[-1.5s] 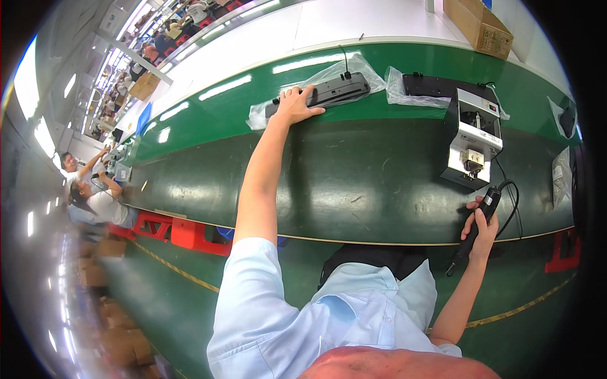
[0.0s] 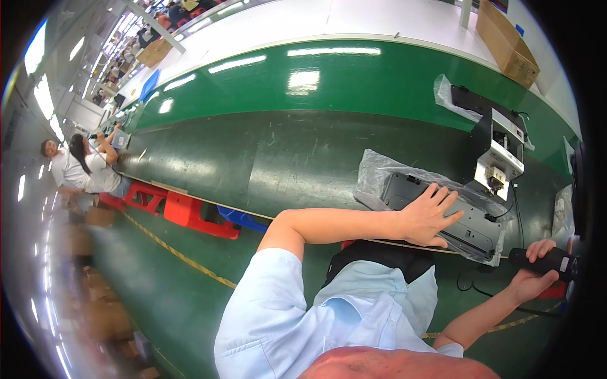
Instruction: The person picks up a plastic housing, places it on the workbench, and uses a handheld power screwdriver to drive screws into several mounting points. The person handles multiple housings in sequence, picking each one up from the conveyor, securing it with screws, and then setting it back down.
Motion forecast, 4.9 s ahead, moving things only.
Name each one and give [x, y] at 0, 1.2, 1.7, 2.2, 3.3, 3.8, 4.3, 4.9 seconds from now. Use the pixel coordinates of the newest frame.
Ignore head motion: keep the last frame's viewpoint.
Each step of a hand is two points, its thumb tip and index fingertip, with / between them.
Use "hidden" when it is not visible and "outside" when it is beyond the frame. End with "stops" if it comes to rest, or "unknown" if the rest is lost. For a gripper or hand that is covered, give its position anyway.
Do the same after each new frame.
black corded power screwdriver: [543, 262] [533, 232] [540, 202] [519, 191] [525, 216] [518, 221] [512, 217] [533, 206]
right hand: [557, 281]/[563, 236] [549, 260]/[539, 197] [545, 223]/[532, 174] [531, 202]/[511, 173] [538, 231]/[519, 196] [531, 234]/[511, 204] [525, 229]/[503, 205] [546, 218]/[530, 185]

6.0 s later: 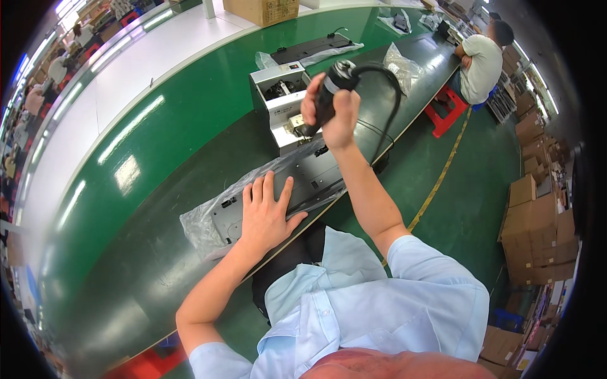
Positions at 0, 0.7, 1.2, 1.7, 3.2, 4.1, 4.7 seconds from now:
black plastic housing on clear plastic bag: [283, 193] [286, 195] [287, 193] [332, 172] [321, 175] stops
black corded power screwdriver: [327, 97] [386, 139] [393, 140] [330, 98] [330, 150] [326, 113] [259, 142]
left hand: [302, 214]/[290, 179] [299, 215]/[289, 179] [298, 217]/[291, 179] [318, 197]/[313, 174] [292, 215]/[275, 184] [293, 215]/[266, 191] [293, 214]/[266, 190]
right hand: [349, 97]/[313, 91] [410, 140]/[373, 130] [418, 146]/[377, 127] [348, 100]/[310, 92] [355, 152]/[313, 144] [348, 108]/[308, 101] [268, 137]/[246, 145]

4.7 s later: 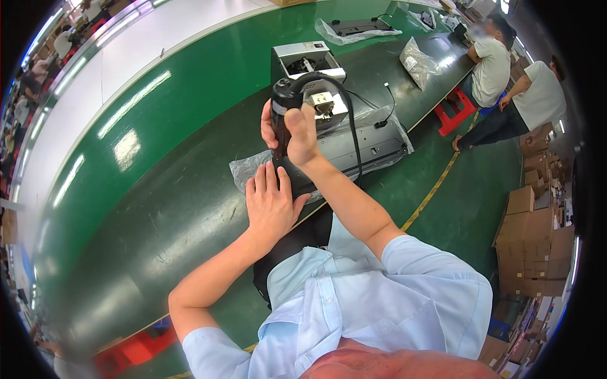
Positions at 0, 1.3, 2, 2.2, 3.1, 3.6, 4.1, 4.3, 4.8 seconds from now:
black plastic housing on clear plastic bag: [340, 153] [332, 166] [290, 188] [263, 209] [96, 220] [85, 207] stops
black corded power screwdriver: [283, 116] [311, 166] [396, 144] [375, 156] [356, 150] stops
left hand: [305, 196]/[280, 168] [307, 200]/[291, 163] [308, 213]/[303, 160] [302, 211]/[302, 160] [168, 155]/[156, 121] [186, 139]/[190, 133] [164, 138]/[171, 135] stops
right hand: [296, 110]/[267, 118] [330, 182]/[291, 168] [384, 126]/[382, 130] [362, 144]/[363, 150] [358, 132]/[339, 143] [361, 132]/[340, 142] [361, 129]/[340, 138] stops

